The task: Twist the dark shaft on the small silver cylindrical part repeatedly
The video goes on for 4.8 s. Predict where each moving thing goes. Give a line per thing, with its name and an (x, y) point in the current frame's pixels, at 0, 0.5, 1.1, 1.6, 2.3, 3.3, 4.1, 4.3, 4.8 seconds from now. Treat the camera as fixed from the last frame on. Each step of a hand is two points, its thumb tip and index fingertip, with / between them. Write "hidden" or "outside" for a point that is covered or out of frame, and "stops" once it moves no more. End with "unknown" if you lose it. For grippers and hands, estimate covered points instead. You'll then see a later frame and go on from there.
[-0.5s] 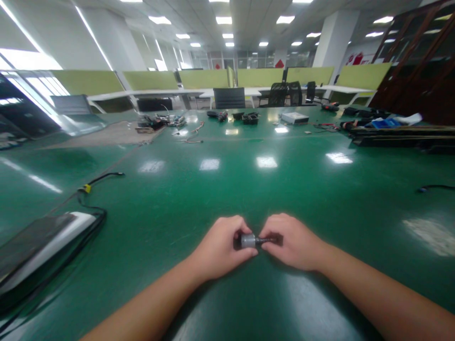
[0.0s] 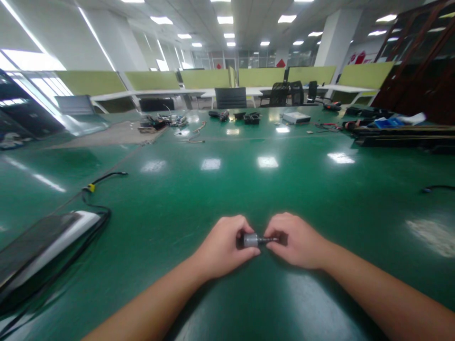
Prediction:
right hand: (271, 245)/(269, 244) (271, 245)/(271, 242) (281, 240)/(281, 238) (285, 237)/(285, 235) (264, 245)/(260, 242) (265, 246)/(263, 243) (267, 247)/(265, 244) (268, 247)/(267, 244) (274, 243)/(273, 242)

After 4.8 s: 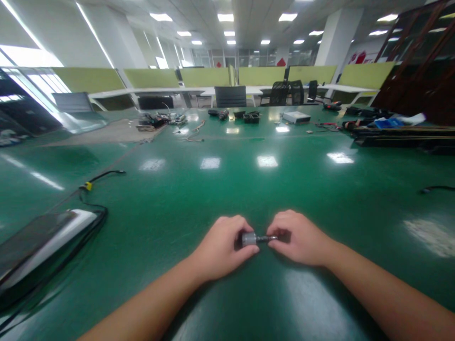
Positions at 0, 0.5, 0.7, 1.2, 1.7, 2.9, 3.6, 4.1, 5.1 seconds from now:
right hand: (272, 244)/(271, 242) (286, 236)/(285, 235) (283, 241)/(282, 239) (261, 248)/(258, 244) (263, 249)/(259, 246) (265, 248)/(263, 247) (265, 249)/(265, 246) (269, 247)/(268, 245) (286, 235)/(286, 235)

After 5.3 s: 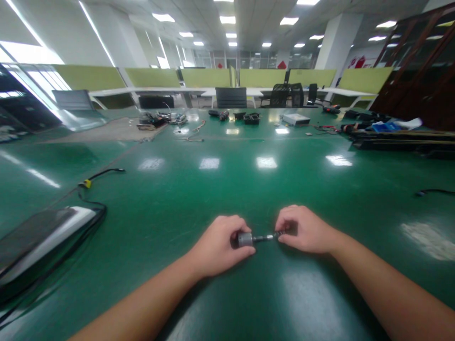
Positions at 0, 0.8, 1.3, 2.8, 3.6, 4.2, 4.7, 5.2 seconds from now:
small silver cylindrical part with dark shaft: (247, 239) (248, 237) (249, 238) (248, 239) (248, 238) (241, 236) (234, 233) (234, 232)
left hand: (253, 251)/(249, 240) (256, 244)/(253, 235) (253, 247)/(252, 237) (254, 248)/(249, 239) (253, 248)/(248, 240) (244, 242)/(242, 234) (232, 242)/(234, 230) (234, 239)/(233, 230)
right hand: (282, 238)/(281, 237) (258, 243)/(255, 239) (259, 246)/(257, 242) (269, 244)/(268, 242) (278, 241)/(277, 239) (250, 239)/(247, 236) (244, 242)/(242, 235) (246, 238)/(245, 233)

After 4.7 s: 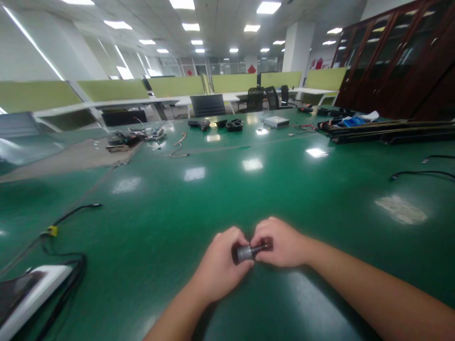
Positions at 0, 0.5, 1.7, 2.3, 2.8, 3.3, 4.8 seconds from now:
left hand: (246, 264)/(246, 250) (248, 259)/(245, 250) (245, 253)/(245, 247) (243, 256)/(243, 249) (246, 256)/(243, 249) (256, 253)/(250, 247) (253, 253)/(249, 247)
right hand: (258, 260)/(254, 253) (259, 256)/(257, 250) (262, 247)/(263, 245) (269, 246)/(268, 243) (274, 243)/(273, 241) (259, 252)/(258, 248) (264, 251)/(265, 248)

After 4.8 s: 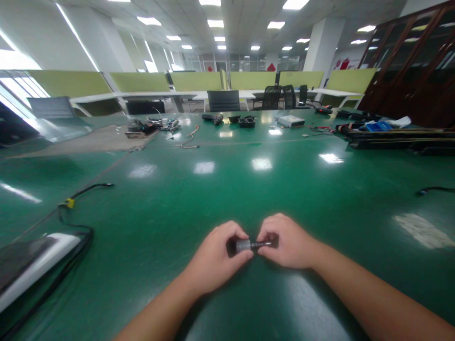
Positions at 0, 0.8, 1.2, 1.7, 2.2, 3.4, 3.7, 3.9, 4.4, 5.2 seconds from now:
right hand: (261, 251)/(262, 248) (269, 247)/(270, 245) (279, 243)/(278, 243) (255, 250)/(254, 248) (257, 251)/(252, 246) (264, 251)/(261, 248) (269, 248)/(267, 246) (272, 247)/(270, 245) (279, 242)/(276, 241) (257, 252)/(252, 247)

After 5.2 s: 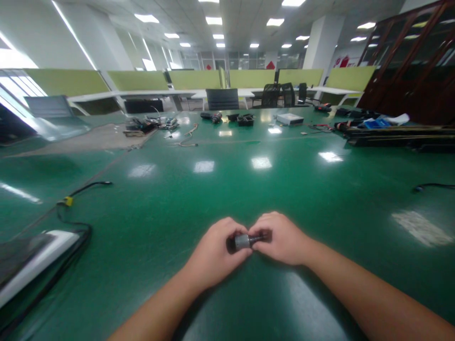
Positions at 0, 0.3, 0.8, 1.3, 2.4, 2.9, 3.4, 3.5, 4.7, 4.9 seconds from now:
right hand: (254, 248)/(249, 243) (254, 245)/(250, 242) (258, 245)/(256, 242) (264, 244)/(263, 242) (276, 239)/(274, 238) (252, 248)/(251, 245) (255, 250)/(251, 244) (255, 251)/(251, 243) (264, 247)/(263, 245) (267, 245)/(267, 244)

